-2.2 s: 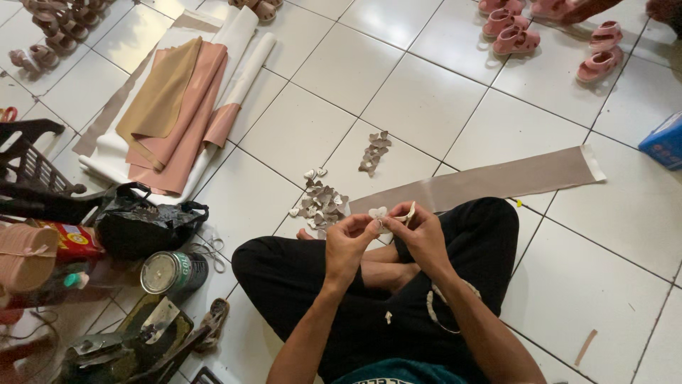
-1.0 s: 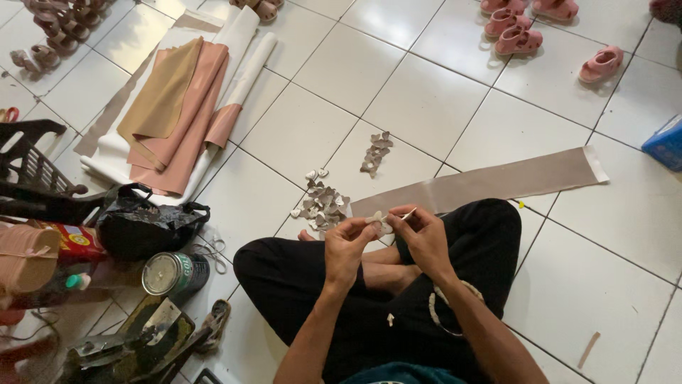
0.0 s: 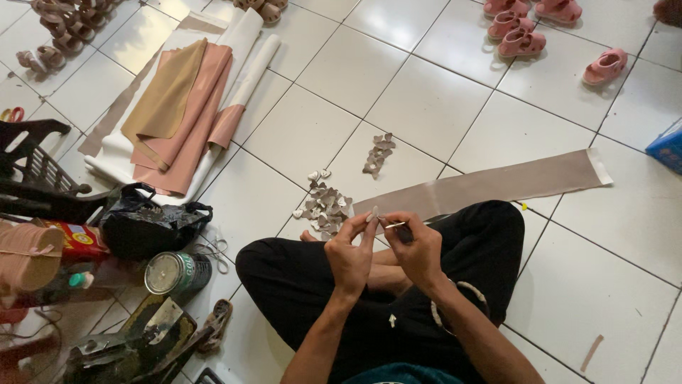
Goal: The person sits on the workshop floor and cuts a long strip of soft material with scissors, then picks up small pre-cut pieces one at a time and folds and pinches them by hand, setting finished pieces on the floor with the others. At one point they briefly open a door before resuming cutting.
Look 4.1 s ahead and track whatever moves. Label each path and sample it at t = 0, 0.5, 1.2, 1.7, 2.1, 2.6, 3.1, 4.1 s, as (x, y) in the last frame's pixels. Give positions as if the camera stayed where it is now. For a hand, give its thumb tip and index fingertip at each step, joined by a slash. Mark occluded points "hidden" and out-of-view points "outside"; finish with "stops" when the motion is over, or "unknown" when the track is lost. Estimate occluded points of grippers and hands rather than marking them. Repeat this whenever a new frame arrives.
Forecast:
large scissors with wrapped handle: (442, 292) (442, 292) (442, 292) (442, 292) (442, 292) (443, 281) (405, 271) (404, 268)
left hand: (375, 221)/(369, 212) (380, 225)/(368, 210) (372, 225)/(372, 222) (352, 224)/(353, 221) (353, 209)/(355, 210) (370, 203)/(366, 196) (386, 222)/(382, 201) (383, 225)/(378, 199)
right hand: (385, 224)/(390, 215) (389, 229)/(392, 217) (394, 225)/(392, 209) (372, 215)/(370, 212) (409, 217)/(410, 207) (454, 313)/(461, 279) (409, 274)/(399, 279) (395, 270)/(393, 273)

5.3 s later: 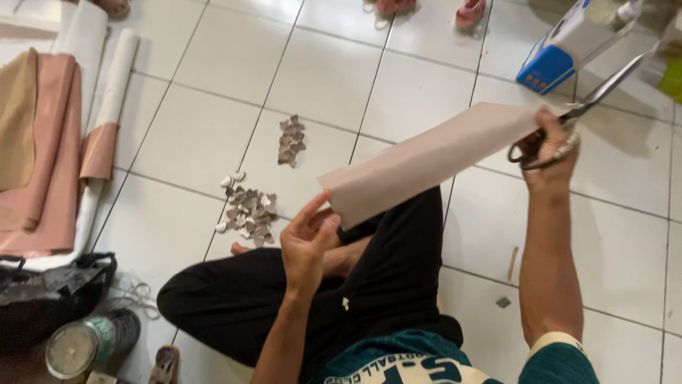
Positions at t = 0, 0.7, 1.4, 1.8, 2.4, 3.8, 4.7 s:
long taupe strip of material: (437, 154) (348, 125) (325, 151) (332, 152) (303, 186) (386, 81) outside
large scissors with wrapped handle: (573, 114) (456, 85) (428, 127) (453, 202) (448, 216) stops
green tin can: (91, 343) (91, 343) (91, 343) (91, 343) (91, 343) (82, 327) (364, 132)
left hand: (337, 220)/(326, 190) (267, 195)/(255, 178) (247, 209)/(233, 190) (258, 171)/(244, 148) (228, 279)/(211, 254) (90, 329)/outside (370, 131)/(360, 129)
right hand: (541, 110)/(543, 109) (439, 75)/(442, 83) (411, 130)/(419, 126) (453, 208)/(464, 190) (354, 119)/(328, 125) (260, 112)/(254, 109) outside

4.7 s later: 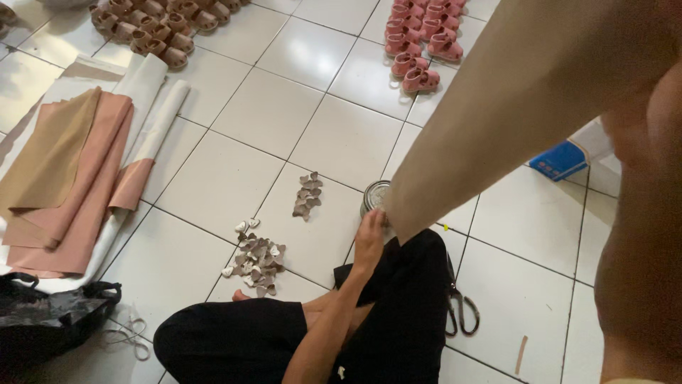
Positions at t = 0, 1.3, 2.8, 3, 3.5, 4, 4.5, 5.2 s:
long taupe strip of material: (522, 96) (364, 201) (406, 167) (401, 187) (391, 192) stops
large scissors with wrapped handle: (453, 290) (453, 290) (453, 290) (453, 290) (454, 301) (367, 302) (335, 289) (336, 289)
green tin can: (378, 201) (384, 218) stops
left hand: (384, 207)/(375, 202) (292, 224)/(292, 217) (305, 207)/(301, 197) (302, 230)/(299, 225) (298, 248)/(294, 239) (305, 255)/(298, 236) (307, 258)/(297, 236) (311, 257)/(299, 234)
right hand: (613, 52)/(612, 35) (435, 151)/(428, 155) (496, 129)/(493, 124) (463, 155)/(465, 159) (444, 311)/(455, 288) (370, 311)/(357, 310) (326, 291)/(330, 301) (325, 291)/(330, 296)

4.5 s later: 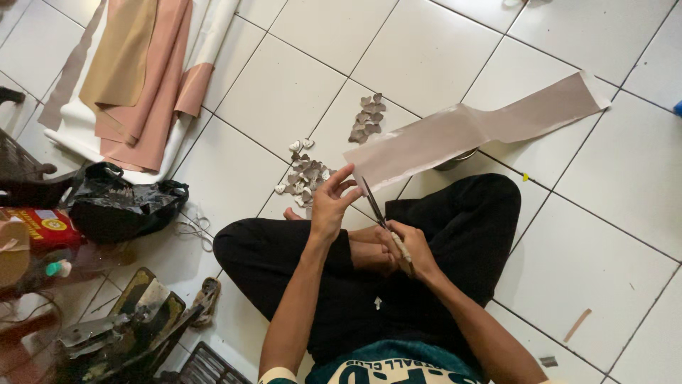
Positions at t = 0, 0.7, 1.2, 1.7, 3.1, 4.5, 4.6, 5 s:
large scissors with wrapped handle: (385, 226) (385, 226) (385, 224) (382, 220) (380, 205) (378, 201) (380, 201) (425, 251)
thin taupe sliver of material: hidden hidden hidden hidden hidden hidden (358, 180) (362, 215)
left hand: (361, 191)/(352, 166) (365, 191)/(355, 164) (365, 193)/(357, 165) (364, 188)/(351, 161) (369, 191)/(354, 157) (364, 198)/(351, 161) (367, 204)/(352, 164) (363, 235)/(345, 187)
right hand: (377, 229)/(378, 238) (375, 229)/(379, 234) (378, 227)/(381, 239) (374, 224)/(379, 238) (374, 207)/(383, 229) (366, 203)/(378, 225) (368, 203)/(379, 222) (421, 268)/(425, 239)

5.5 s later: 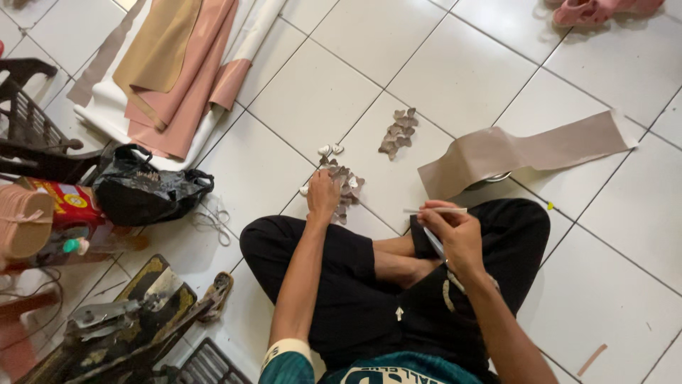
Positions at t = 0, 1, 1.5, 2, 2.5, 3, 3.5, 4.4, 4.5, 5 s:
small taupe and white cut piece: hidden (372, 203) (388, 223) (391, 229) (392, 228) (391, 232) (389, 231) (389, 235) (389, 236) (380, 227)
thin taupe sliver of material: (437, 210) (414, 207) (417, 220) (420, 230) (422, 230) (422, 232) (418, 231) (422, 225) (422, 225) (406, 237)
left hand: (343, 175)/(333, 170) (370, 216)/(364, 198) (385, 234)/(382, 221) (389, 239)/(385, 228) (391, 240)/(386, 232) (390, 242)/(393, 233) (384, 236)/(387, 233) (387, 239)/(390, 234) (386, 239)/(388, 232) (383, 231)/(375, 219)
right hand: (429, 213)/(426, 206) (404, 207)/(404, 200) (404, 221)/(407, 213) (404, 229)/(407, 225) (405, 230)/(413, 227) (402, 233)/(414, 229) (400, 233)/(407, 226) (406, 227)/(403, 225) (405, 229)/(403, 226) (391, 235)/(398, 227)

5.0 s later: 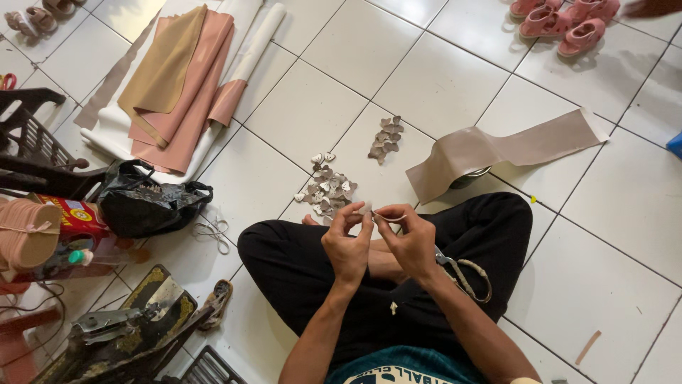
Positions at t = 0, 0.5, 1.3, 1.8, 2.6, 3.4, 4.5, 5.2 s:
small taupe and white cut piece: (367, 211) (368, 209) (386, 204) (385, 215) hidden hidden hidden hidden
small taupe and white cut piece: hidden hidden hidden hidden hidden (338, 168) (385, 213) (389, 218)
thin taupe sliver of material: (390, 219) (390, 218) (407, 210) (412, 211) (419, 212) (415, 208) (406, 213) (410, 217)
left hand: (369, 215)/(361, 204) (370, 213)/(362, 201) (377, 212)/(378, 207) (373, 220)/(372, 217) (328, 172)/(321, 160) (342, 171)/(338, 163) (384, 224)/(378, 214) (379, 222)/(385, 217)
right hand: (377, 217)/(383, 210) (378, 215)/(383, 208) (395, 209)/(396, 203) (385, 234)/(388, 202) (424, 215)/(423, 210) (416, 211)/(415, 207) (396, 217)/(397, 212) (397, 222)/(402, 217)

